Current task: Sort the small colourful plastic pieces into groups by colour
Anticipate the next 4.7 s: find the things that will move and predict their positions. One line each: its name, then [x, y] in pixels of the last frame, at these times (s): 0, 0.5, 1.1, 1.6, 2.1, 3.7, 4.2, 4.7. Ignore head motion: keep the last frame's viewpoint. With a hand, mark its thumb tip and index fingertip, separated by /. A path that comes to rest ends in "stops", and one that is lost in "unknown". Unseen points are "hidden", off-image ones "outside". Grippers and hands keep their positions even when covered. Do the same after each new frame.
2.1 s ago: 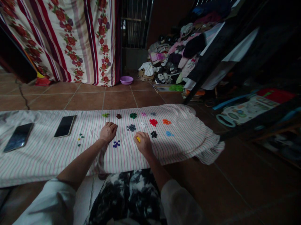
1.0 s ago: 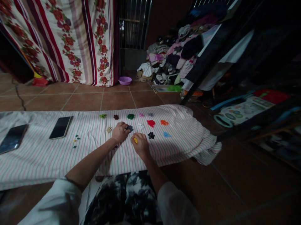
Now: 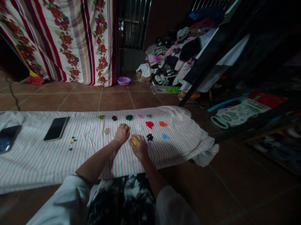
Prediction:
left hand: [129, 130]/[130, 131] [129, 129]/[129, 130] [128, 127]/[130, 128] [122, 125]/[124, 123] [129, 133]/[131, 129] [120, 130]/[123, 124] [118, 131]/[124, 125] [118, 133]/[123, 125]

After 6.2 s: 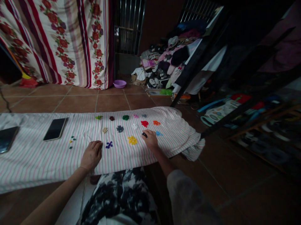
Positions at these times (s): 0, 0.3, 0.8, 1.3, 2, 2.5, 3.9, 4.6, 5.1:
right hand: [143, 135]/[142, 132] [144, 137]/[143, 135] [146, 136]/[144, 133] [144, 136]/[142, 136] [146, 134]/[143, 134] [164, 137]/[161, 133] [154, 124]/[155, 121] [156, 124]/[156, 121] [158, 124]/[156, 121]

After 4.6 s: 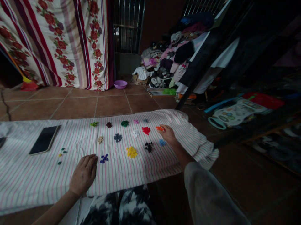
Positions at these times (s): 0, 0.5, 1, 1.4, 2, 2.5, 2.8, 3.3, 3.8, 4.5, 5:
right hand: [159, 130]/[159, 126] [161, 130]/[159, 127] [159, 130]/[159, 127] [159, 128]/[159, 126] [157, 128]/[156, 127] [157, 128]/[157, 127] [158, 128]/[157, 125] [164, 130]/[161, 126] [166, 129]/[163, 126] [154, 127]/[150, 125] [152, 124]/[148, 121]

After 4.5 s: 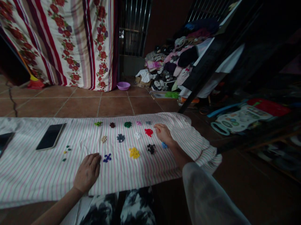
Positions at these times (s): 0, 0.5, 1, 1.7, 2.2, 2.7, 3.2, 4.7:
right hand: [158, 129]/[153, 127] [156, 127]/[152, 123] [152, 124]/[150, 122] [148, 124]/[146, 123] [145, 121]/[142, 120] [138, 124]/[136, 124] [138, 122]/[135, 121] [127, 127]/[127, 122]

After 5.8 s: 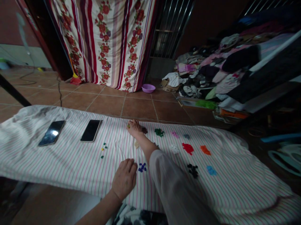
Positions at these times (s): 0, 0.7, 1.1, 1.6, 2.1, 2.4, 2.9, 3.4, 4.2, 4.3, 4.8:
right hand: [127, 126]/[128, 125] [128, 130]/[127, 130] [128, 132]/[127, 128] [133, 128]/[131, 126] [135, 132]/[132, 130] [137, 132]/[132, 131] [135, 146]/[133, 142] [133, 145]/[132, 145] [149, 147]/[147, 145] [150, 147]/[147, 146] [149, 150]/[145, 149]

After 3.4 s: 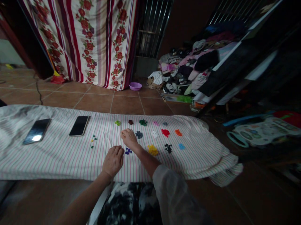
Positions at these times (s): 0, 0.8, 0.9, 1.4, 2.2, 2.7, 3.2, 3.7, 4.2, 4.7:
left hand: [123, 154]/[124, 152] [122, 154]/[125, 151] [122, 154]/[125, 152] [122, 154]/[124, 152] [125, 155]/[125, 151] [127, 154]/[126, 150] [126, 155]/[126, 149] [126, 153]/[125, 153] [125, 152]/[126, 151] [112, 153]/[115, 152]
right hand: [121, 134]/[120, 135] [135, 135]/[133, 134] [136, 135]/[134, 134] [135, 137]/[131, 136] [134, 151]/[130, 147] [133, 152]/[128, 147] [134, 152]/[128, 146] [135, 153]/[128, 147] [134, 153]/[128, 147] [135, 154]/[128, 149]

